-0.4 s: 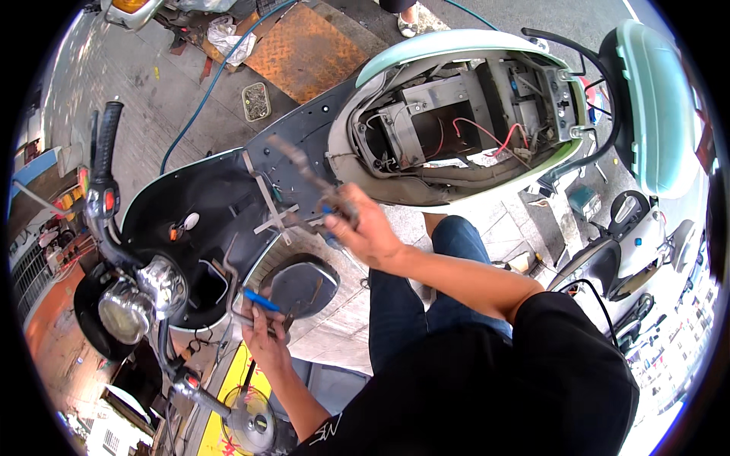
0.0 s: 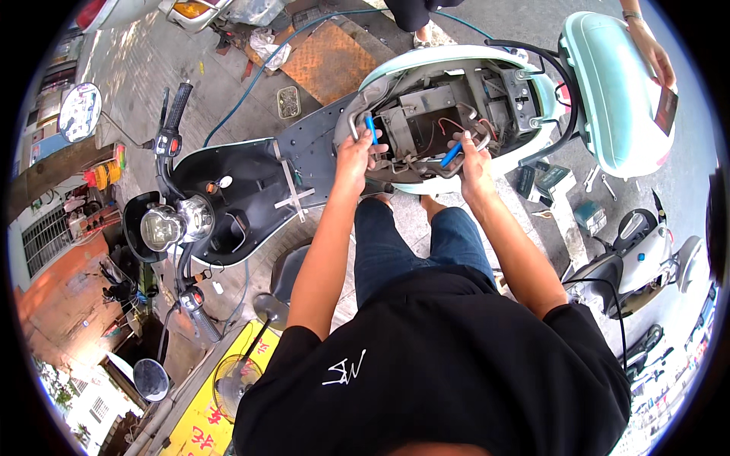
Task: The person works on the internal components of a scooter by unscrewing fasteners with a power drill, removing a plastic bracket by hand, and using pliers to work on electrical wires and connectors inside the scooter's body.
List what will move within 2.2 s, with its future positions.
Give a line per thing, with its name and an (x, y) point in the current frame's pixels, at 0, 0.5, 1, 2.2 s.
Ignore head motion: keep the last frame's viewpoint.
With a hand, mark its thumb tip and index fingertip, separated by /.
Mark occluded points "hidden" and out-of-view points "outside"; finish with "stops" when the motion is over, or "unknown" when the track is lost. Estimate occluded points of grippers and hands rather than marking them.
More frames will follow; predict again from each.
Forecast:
metal lifting clamp with blue grip: (366, 129) (386, 127) (387, 129) (380, 129)
metal lifting clamp with blue grip: (454, 156) (470, 169) (466, 160) (450, 110)
left hand: (369, 131)/(372, 128) (393, 128)/(394, 131) stops
right hand: (465, 133)/(454, 136) (485, 151)/(475, 152) (482, 143)/(473, 144) (464, 93)/(460, 97)

